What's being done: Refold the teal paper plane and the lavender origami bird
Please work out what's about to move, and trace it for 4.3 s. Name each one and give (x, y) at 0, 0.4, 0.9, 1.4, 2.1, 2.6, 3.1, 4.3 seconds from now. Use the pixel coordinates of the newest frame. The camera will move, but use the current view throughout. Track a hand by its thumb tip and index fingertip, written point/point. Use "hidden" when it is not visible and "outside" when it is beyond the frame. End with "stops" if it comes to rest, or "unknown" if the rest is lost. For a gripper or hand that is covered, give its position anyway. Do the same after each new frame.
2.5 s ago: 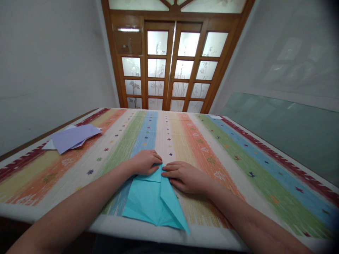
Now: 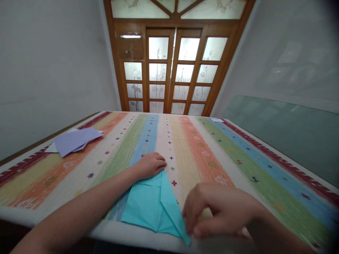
teal folded paper plane: (154, 205) (171, 205) (185, 185) (192, 196) (190, 198) (187, 184) (186, 176) (182, 163)
left hand: (165, 168)/(168, 166) (163, 170)/(160, 166) (162, 166)/(159, 166) (169, 171)/(167, 172) (165, 169)/(162, 174) (161, 163)/(159, 168) (160, 160)/(158, 165) (161, 166)/(165, 167)
right hand: (196, 242)/(191, 241) (177, 163)/(174, 167) (178, 166)/(174, 159) (172, 174)/(174, 175) (176, 170)/(179, 176) (193, 161)/(195, 167) unknown

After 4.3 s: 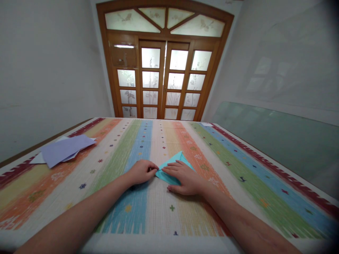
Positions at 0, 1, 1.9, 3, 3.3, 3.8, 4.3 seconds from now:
left hand: (156, 172)/(160, 172) (158, 180)/(161, 176) (159, 178)/(158, 180) (159, 177)/(158, 179) (158, 177)/(158, 179) (157, 174)/(160, 174) (157, 173)/(161, 173)
right hand: (170, 190)/(162, 173) (172, 191)/(164, 174) (172, 187)/(163, 175) (175, 184)/(165, 178) (179, 183)/(167, 178) (183, 179)/(174, 179) (196, 177)/(185, 176)

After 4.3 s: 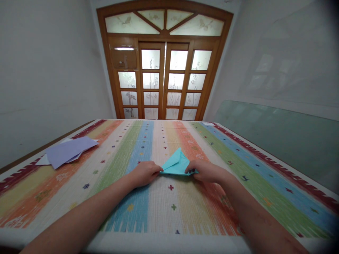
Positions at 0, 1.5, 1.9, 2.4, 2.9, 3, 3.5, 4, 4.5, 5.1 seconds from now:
teal folded paper plane: (177, 164) (177, 163) (172, 162) (171, 164) stops
left hand: (158, 173)/(163, 172) (161, 172)/(166, 168) (161, 171)/(165, 166) (162, 180)/(169, 174) (162, 178)/(167, 176) (162, 178)/(167, 178) (163, 179)/(167, 180) (162, 180)/(166, 181) stops
right hand: (197, 176)/(186, 175) (195, 162)/(187, 156) (178, 162)/(171, 155) (175, 172)/(172, 172) (171, 171)/(170, 170) stops

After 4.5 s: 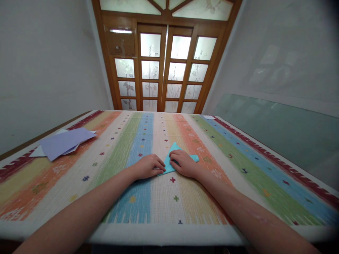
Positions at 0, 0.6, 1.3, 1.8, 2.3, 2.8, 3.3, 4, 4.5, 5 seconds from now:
teal folded paper plane: (171, 159) (172, 159) (172, 159) (171, 159) (171, 159) (175, 160) (177, 159) (177, 158) (179, 159) (181, 159)
left hand: (165, 173)/(168, 174) (163, 175)/(166, 175) (160, 177)/(164, 177) (160, 170)/(166, 172) (165, 174)/(170, 177) (168, 176)/(175, 174) (169, 188)/(177, 173) (170, 191)/(178, 173) stops
right hand: (170, 163)/(171, 163) (171, 163)/(172, 164) (171, 163)/(173, 164) (171, 163)/(173, 164) (171, 163)/(173, 164) (177, 159)/(174, 150) (181, 156)/(179, 146) (179, 164)/(174, 145) (190, 165)/(186, 144) (205, 156)/(201, 141)

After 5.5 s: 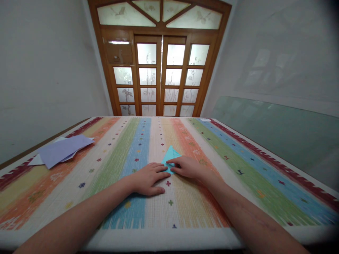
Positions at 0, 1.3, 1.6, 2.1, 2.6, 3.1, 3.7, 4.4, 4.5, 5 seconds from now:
teal folded paper plane: (171, 159) (168, 161) (168, 160) (169, 161) (172, 171) (173, 174) (177, 179) (170, 170) (170, 170) (166, 170)
left hand: (165, 194)/(172, 176) (156, 191)/(152, 189) (158, 191)/(151, 189) (161, 180)/(161, 172) (158, 172)/(163, 170) (157, 172)/(162, 172) (155, 170)/(159, 163) (154, 168)/(157, 169) (155, 169)/(157, 169) (156, 172)/(157, 174)
right hand: (173, 169)/(167, 166) (174, 171)/(167, 166) (174, 171)/(166, 166) (174, 169)/(168, 168) (172, 166)/(166, 160) (170, 167)/(166, 162) (169, 169)/(167, 165) (167, 168)/(164, 167) (167, 168)/(167, 168) (168, 171)/(171, 175)

